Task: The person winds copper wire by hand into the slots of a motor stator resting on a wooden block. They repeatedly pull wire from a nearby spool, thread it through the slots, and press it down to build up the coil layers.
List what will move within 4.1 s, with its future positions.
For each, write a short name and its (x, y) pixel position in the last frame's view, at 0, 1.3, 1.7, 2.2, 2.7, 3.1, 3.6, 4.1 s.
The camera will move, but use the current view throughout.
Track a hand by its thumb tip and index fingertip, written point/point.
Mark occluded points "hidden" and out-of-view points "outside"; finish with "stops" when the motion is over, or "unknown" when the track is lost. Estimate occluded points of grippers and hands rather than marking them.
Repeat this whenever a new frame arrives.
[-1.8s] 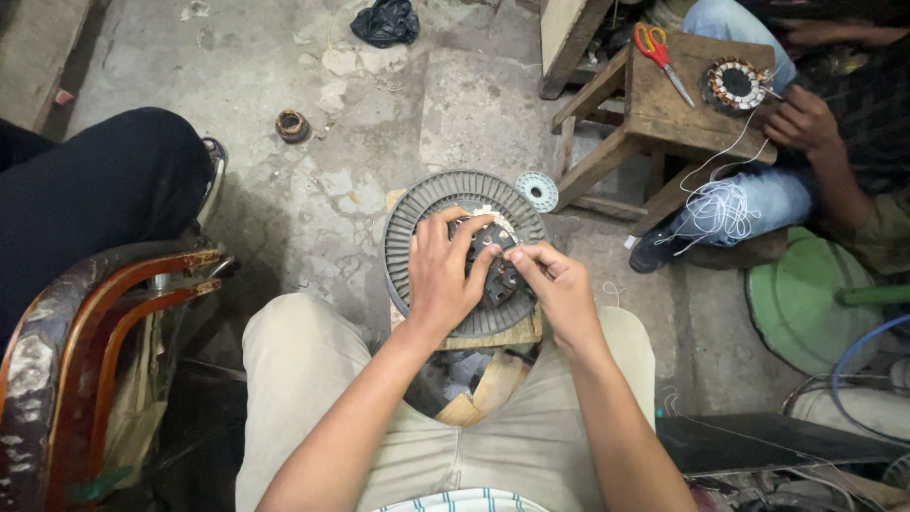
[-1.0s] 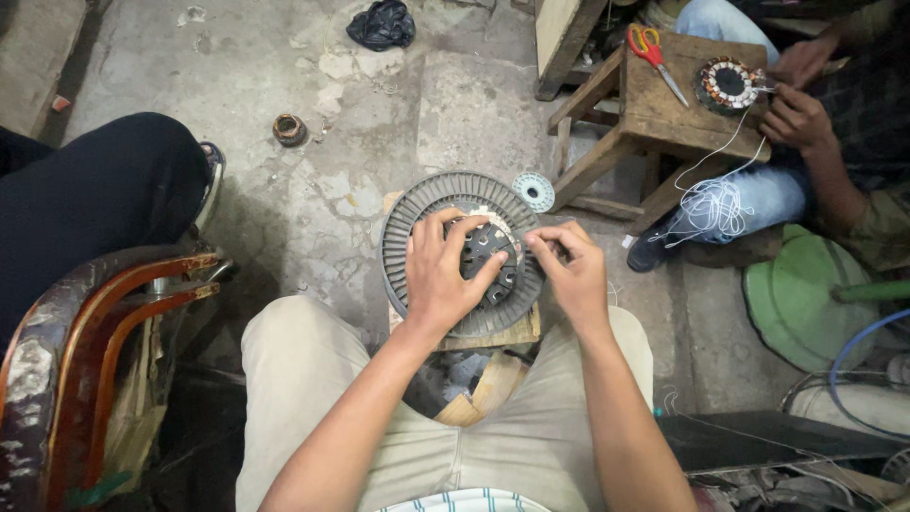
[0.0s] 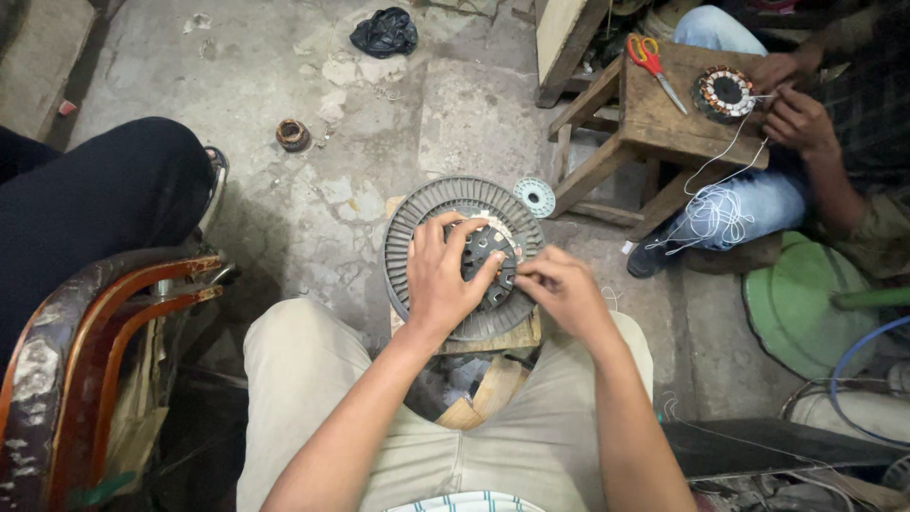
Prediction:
thin copper wire strand: (516, 272) (505, 253) (515, 247) (515, 248) (520, 266) (496, 281) (509, 248) (508, 245)
right hand: (521, 284)/(523, 274) (513, 256)/(504, 256) (519, 249)/(519, 246) (512, 261)/(508, 248) (529, 274)/(528, 264) (502, 288)/(503, 281) (516, 249)/(510, 252) (516, 246)/(520, 242)

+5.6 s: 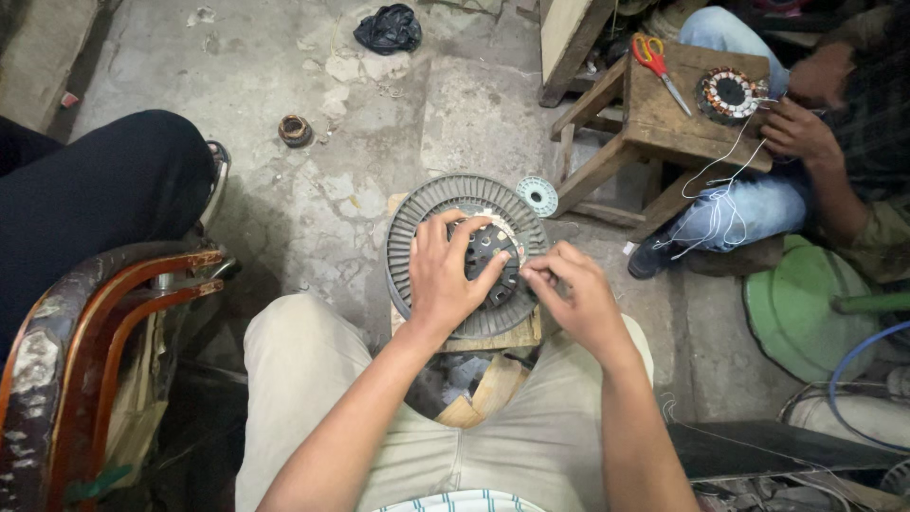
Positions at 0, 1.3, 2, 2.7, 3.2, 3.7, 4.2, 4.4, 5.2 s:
thin copper wire strand: (522, 270) (516, 245) (521, 257) (522, 282) (509, 249) (527, 267) (514, 247) (506, 246) (521, 260)
right hand: (528, 279)/(526, 269) (520, 247)/(525, 238) (514, 270)/(512, 260) (531, 288)/(528, 276) (518, 252)/(511, 247) (536, 263)/(532, 270) (524, 253)/(515, 252) (518, 253)/(507, 249) (516, 278)/(513, 263)

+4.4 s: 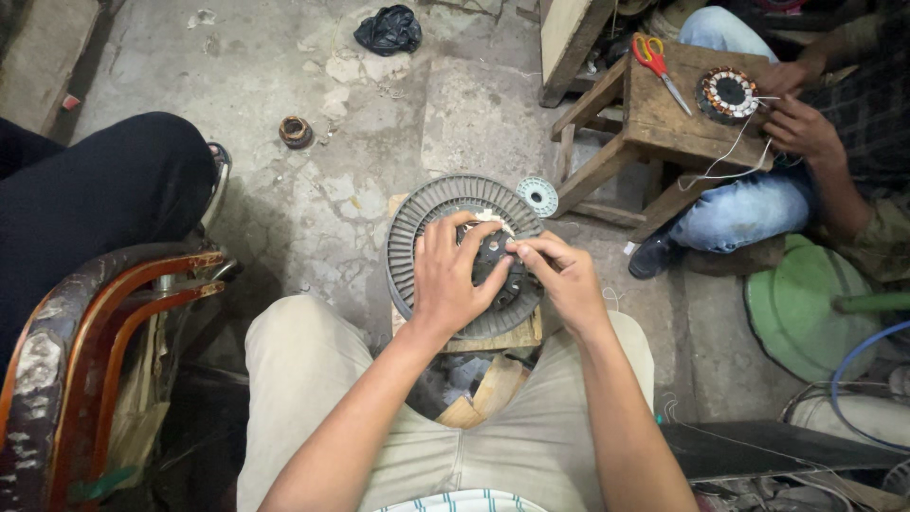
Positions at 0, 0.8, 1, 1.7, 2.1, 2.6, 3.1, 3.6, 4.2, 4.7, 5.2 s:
thin copper wire strand: (509, 246) (523, 260) (519, 281) (536, 279) (510, 283) (515, 240) (523, 248) (520, 263) (529, 276) (527, 266) (531, 266)
right hand: (521, 253)/(510, 249) (519, 278)/(516, 264) (525, 286)/(525, 276) (542, 286)/(543, 275) (517, 291)/(516, 280) (520, 247)/(519, 241) (528, 252)/(527, 246) (517, 279)/(516, 266) (532, 286)/(533, 276) (533, 273)/(532, 262) (538, 276)/(536, 265)

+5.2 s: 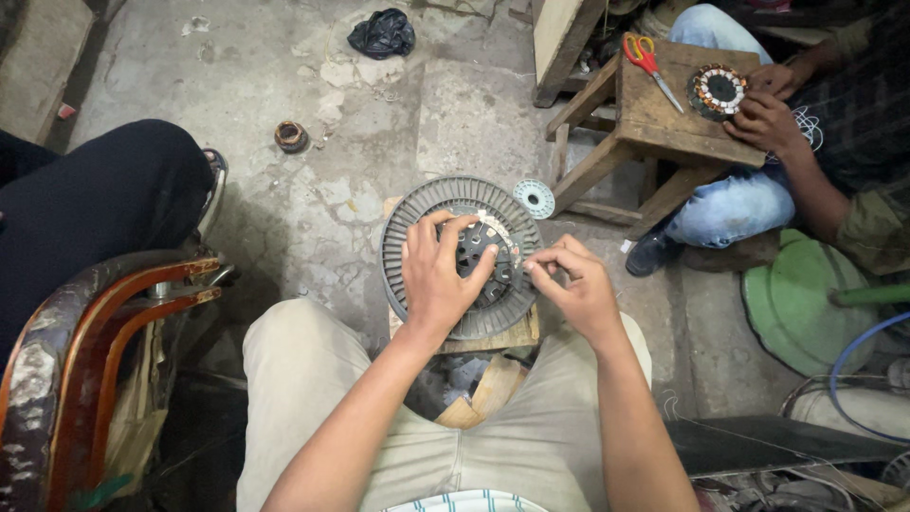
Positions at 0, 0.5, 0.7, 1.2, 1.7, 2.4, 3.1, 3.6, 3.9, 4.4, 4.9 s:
copper wire spool with pale blue ends: (533, 199) (533, 199) (533, 199) (533, 199) (533, 199) (533, 199) (533, 199) (645, 237) (611, 240) (558, 310) (558, 310)
black slotted motor stator: (475, 265) (475, 264) (475, 264) (472, 264) (473, 261) (486, 258) (494, 246) (362, 343) (329, 367) (470, 256) (477, 238)
thin copper wire strand: (525, 263) (511, 260) (506, 263) (496, 265) (505, 252) (513, 250) hidden hidden hidden hidden hidden
left hand: (492, 250)/(472, 218) (493, 250)/(471, 219) (493, 251)/(471, 218) (493, 251)/(473, 218) (493, 253)/(477, 216) (500, 261)/(483, 218) (505, 250)/(494, 209) (353, 321)/(353, 304) (319, 338)/(314, 328) (486, 264)/(467, 225) (504, 236)/(486, 205)
right hand: (532, 273)/(530, 262) (517, 267)/(516, 256) (511, 271)/(508, 262) (502, 274)/(499, 267) (511, 260)/(506, 255) (520, 255)/(516, 250) (651, 304)/(656, 308) (592, 306)/(613, 280) (577, 301)/(563, 284) (586, 270)/(602, 254) (560, 272)/(562, 246)

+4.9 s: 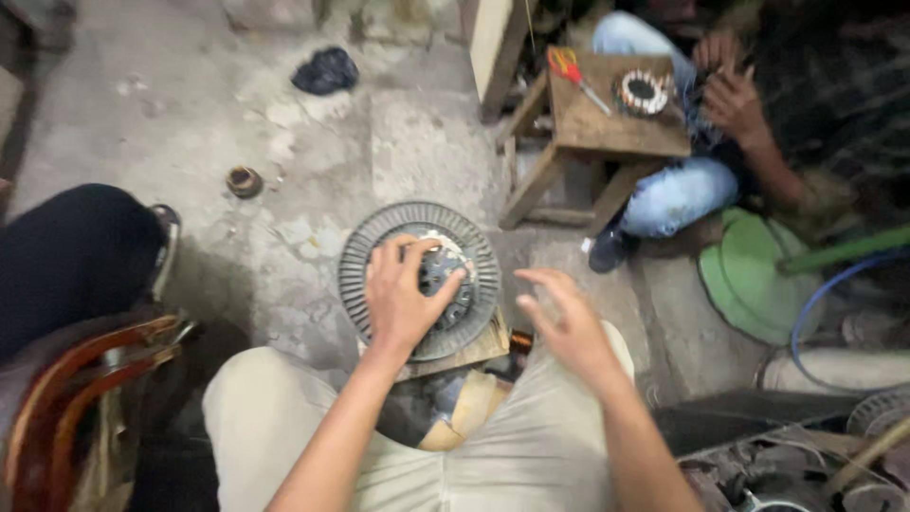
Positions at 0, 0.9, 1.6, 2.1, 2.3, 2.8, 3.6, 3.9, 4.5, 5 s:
black slotted motor stator: (431, 282) (437, 307) (441, 297) (439, 297) (440, 298) (440, 297) (441, 298) (442, 298) (442, 297) (435, 285)
thin copper wire strand: hidden (488, 259) (488, 273) (497, 290) (492, 296) (483, 291) (477, 272) (509, 254) (494, 274) (471, 285)
left hand: (460, 274)/(435, 246) (466, 296)/(437, 265) (463, 285)/(436, 254) (464, 283)/(436, 253) (465, 284)/(437, 253) (465, 284)/(437, 252) (471, 291)/(443, 255) (472, 288)/(444, 254) (465, 284)/(439, 253) (452, 273)/(426, 244)
right hand: (526, 302)/(526, 273) (492, 260)/(493, 257) (493, 287)/(489, 273) (501, 299)/(500, 288) (498, 303)/(496, 292) (488, 300)/(486, 288) (484, 277)/(482, 266) (509, 256)/(511, 249) (496, 286)/(494, 270) (471, 304)/(474, 292)

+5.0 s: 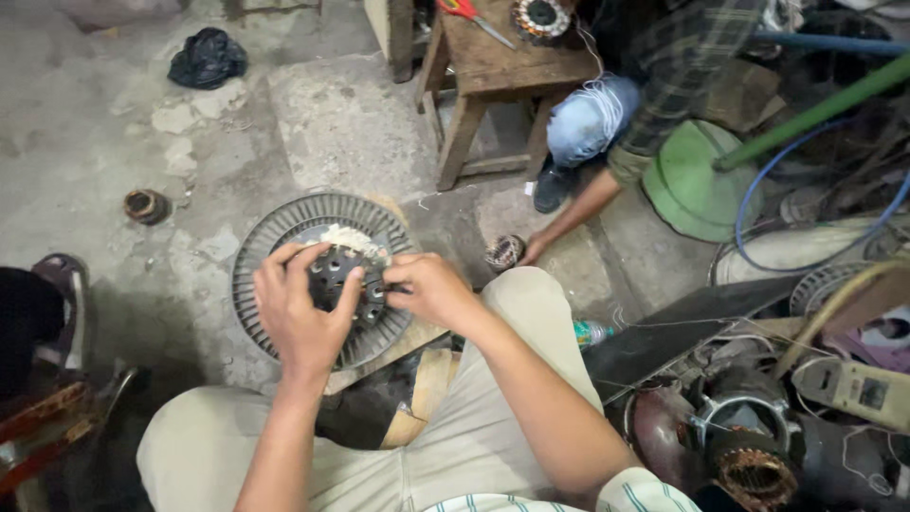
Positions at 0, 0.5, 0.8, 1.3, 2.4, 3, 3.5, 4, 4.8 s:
copper wire spool with pale blue ends: (454, 323) (454, 323) (454, 323) (454, 323) (454, 323) (454, 323) (467, 276) (474, 252) (479, 253)
black slotted motor stator: (343, 286) (339, 286) (339, 286) (341, 286) (342, 290) (342, 289) (340, 286) (341, 284) (324, 317)
left hand: (359, 270)/(323, 245) (356, 271)/(320, 246) (356, 272)/(319, 246) (358, 273)/(321, 247) (357, 277)/(322, 250) (358, 277)/(323, 250) (357, 275)/(322, 247) (355, 278)/(323, 251) (348, 317)/(312, 291)
right hand: (389, 299)/(390, 286) (385, 303)/(386, 291) (385, 304)/(389, 291) (385, 307)/(385, 291) (387, 306)/(388, 292) (388, 305)/(387, 292) (456, 286)/(431, 256) (495, 256)/(490, 251) (487, 262)/(481, 232)

